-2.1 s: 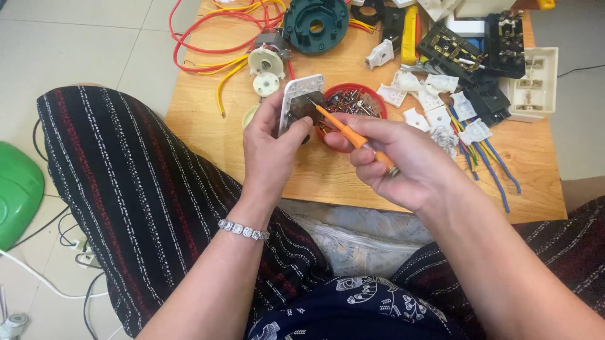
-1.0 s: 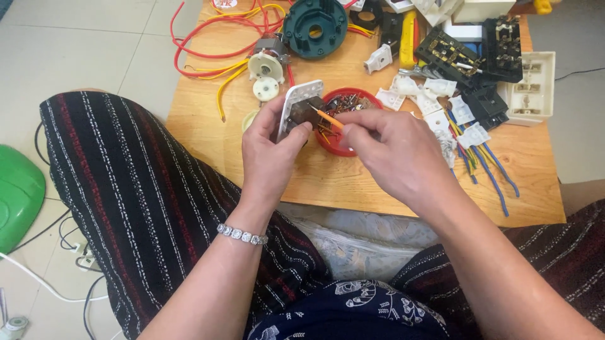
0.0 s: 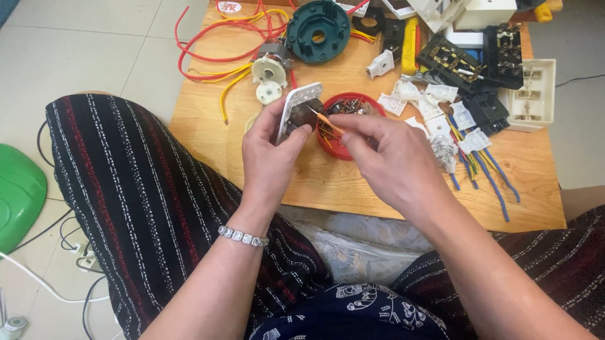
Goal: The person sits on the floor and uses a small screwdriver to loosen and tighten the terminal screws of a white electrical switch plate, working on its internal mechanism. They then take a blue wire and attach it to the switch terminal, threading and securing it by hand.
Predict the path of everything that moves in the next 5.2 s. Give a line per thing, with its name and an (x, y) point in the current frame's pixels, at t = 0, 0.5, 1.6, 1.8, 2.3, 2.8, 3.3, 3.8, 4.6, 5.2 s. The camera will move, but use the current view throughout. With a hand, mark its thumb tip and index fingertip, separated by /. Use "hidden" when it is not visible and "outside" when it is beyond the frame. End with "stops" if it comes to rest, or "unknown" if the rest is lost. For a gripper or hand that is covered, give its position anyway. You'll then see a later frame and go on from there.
white electrical switch plate: (299, 112) (299, 110) (307, 134) (322, 155) (327, 110) (283, 114) (293, 112) (295, 115) (287, 105) (283, 109)
small orange screwdriver: (338, 129) (339, 129) (364, 100) (382, 122) (384, 146) (336, 132) (329, 141) (328, 138) (335, 144) (380, 110)
left hand: (305, 132)/(297, 100) (309, 131)/(297, 95) (294, 122)/(291, 95) (309, 131)/(322, 115) (320, 117)/(315, 116) (296, 112)/(293, 109) (304, 114)/(303, 112) (303, 112)/(305, 115) (315, 122)/(303, 106) (300, 122)/(303, 112)
right hand: (347, 140)/(334, 124) (350, 146)/(341, 131) (362, 114)/(355, 88) (366, 123)/(348, 114) (354, 126)/(351, 116) (337, 141)/(338, 114) (332, 148)/(330, 137) (330, 147)/(329, 140) (340, 149)/(337, 138) (419, 72)/(344, 96)

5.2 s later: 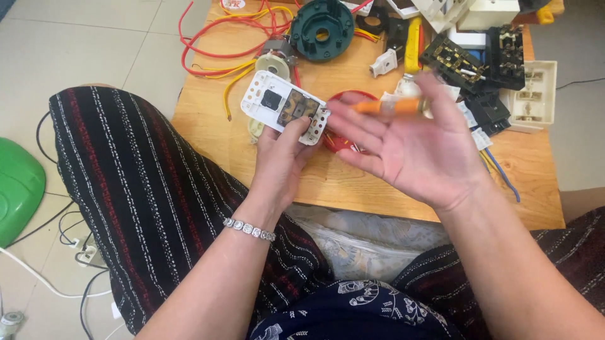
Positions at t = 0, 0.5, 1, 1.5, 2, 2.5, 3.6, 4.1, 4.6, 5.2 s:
white electrical switch plate: (285, 107) (308, 116) (315, 119) (317, 121) (326, 127) (327, 130) (336, 139) stops
small orange screwdriver: (383, 108) (398, 88) (385, 94) (389, 92) (379, 96) (377, 88) (369, 91) (373, 94) (370, 90) (376, 93)
left hand: (302, 120)/(305, 110) (316, 129)/(323, 120) (320, 132)/(326, 127) (323, 132)/(329, 128) (329, 137)/(339, 133) (327, 135)/(339, 137) (326, 130)/(345, 141) stops
right hand: (421, 70)/(348, 93) (378, 100)/(369, 99) (362, 121)/(359, 112) (363, 117)/(360, 110) (361, 128)/(356, 123) (356, 125)/(353, 109) (350, 121)/(352, 106) (352, 120)/(350, 91) (356, 116)/(352, 89) (368, 119)/(365, 59)

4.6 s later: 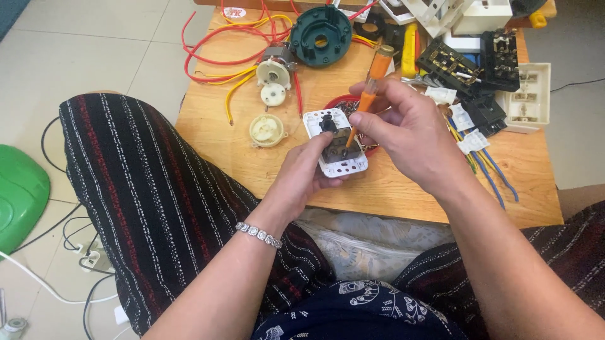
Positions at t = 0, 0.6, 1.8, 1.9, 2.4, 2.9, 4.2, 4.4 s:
white electrical switch plate: (335, 143) (334, 142) (331, 140) (332, 139) (331, 139) (328, 136) (322, 102) (360, 128)
small orange screwdriver: (369, 94) (375, 98) (379, 101) (380, 100) (384, 102) (386, 103) (390, 102) (413, 97)
left hand: (326, 135)/(344, 147) (327, 135)/(344, 148) (324, 133)/(343, 146) (324, 133)/(343, 144) (324, 133)/(343, 146) (323, 132)/(340, 143) (334, 136)/(332, 117) (343, 149)/(351, 109)
right hand: (356, 120)/(352, 94) (367, 123)/(364, 65) (367, 116)/(364, 81) (374, 121)/(370, 72) (363, 111)/(372, 69) (366, 112)/(371, 83) (385, 113)/(383, 94) (393, 108)/(394, 96)

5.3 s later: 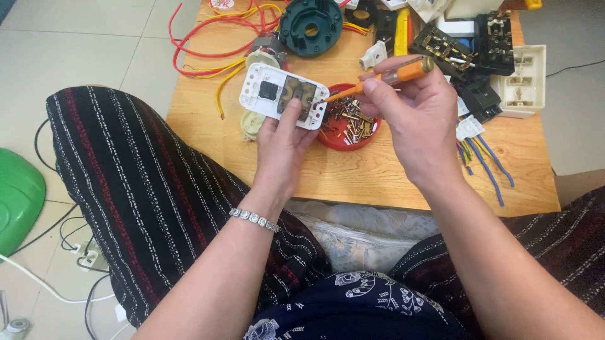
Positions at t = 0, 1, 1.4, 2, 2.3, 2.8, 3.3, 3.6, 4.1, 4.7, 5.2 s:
white electrical switch plate: (285, 95) (290, 92) (280, 84) (294, 95) (300, 100) (302, 101) (308, 101) (309, 100) (308, 97) (294, 99) (295, 100)
small orange screwdriver: (378, 81) (368, 93) (356, 108) (359, 126) (357, 124) (362, 122) (366, 124) (362, 124) (364, 128) (357, 118) (352, 121)
left hand: (294, 104)/(300, 103) (303, 108)/(309, 101) (301, 109)/(300, 102) (315, 122)/(296, 90) (323, 124)/(295, 85) (322, 125)/(304, 88) (325, 126)/(308, 89) (323, 123)/(308, 86) (330, 124)/(315, 102) (313, 102)/(305, 106) (310, 102)/(299, 108)
right hand: (370, 87)/(379, 69) (374, 76)/(369, 80) (372, 113)/(365, 111) (361, 141)/(360, 131) (360, 133)/(359, 131) (363, 132)/(360, 119) (367, 135)/(364, 120) (361, 135)/(358, 120) (362, 146)/(360, 123) (362, 131)/(358, 115) (364, 128)/(351, 124)

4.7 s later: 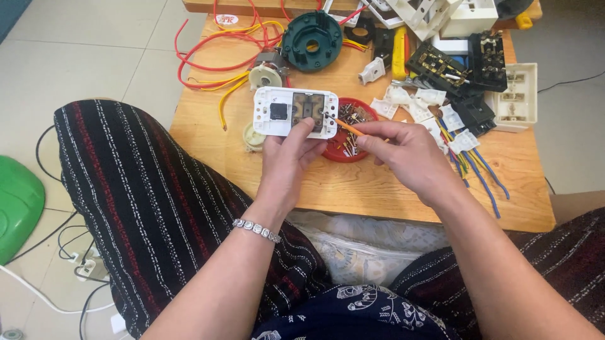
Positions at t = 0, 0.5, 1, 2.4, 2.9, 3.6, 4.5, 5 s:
white electrical switch plate: (296, 112) (297, 114) (297, 114) (303, 119) (307, 111) (285, 126) (281, 132) (282, 132)
small orange screwdriver: (356, 131) (351, 134) (351, 134) (351, 132) (378, 141) (376, 140) (388, 137) (394, 144)
left hand: (314, 116)/(306, 119) (311, 116)/(300, 121) (308, 115)/(298, 122) (312, 117)/(310, 125) (328, 135)/(318, 115) (302, 133)/(301, 130) (299, 135)/(296, 133) (299, 135)/(298, 135)
right hand: (361, 143)/(357, 128) (363, 140)/(351, 136) (361, 136)/(349, 133) (362, 137)/(349, 136) (392, 144)/(383, 153) (389, 147)/(384, 140) (396, 143)/(392, 140) (402, 148)/(399, 149)

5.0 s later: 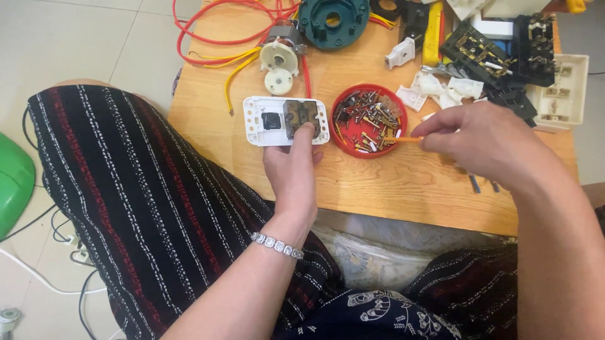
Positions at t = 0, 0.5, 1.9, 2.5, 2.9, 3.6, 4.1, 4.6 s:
small orange screwdriver: (414, 140) (412, 138) (413, 143) (395, 138) (403, 142) (398, 145) (396, 140) (399, 121)
right hand: (424, 146)/(419, 145) (430, 146)/(423, 143) (437, 152)/(435, 152) (413, 141)/(419, 145) (425, 146)/(426, 146) (422, 147)/(418, 148) (413, 142)/(417, 141) (395, 138)/(408, 141)

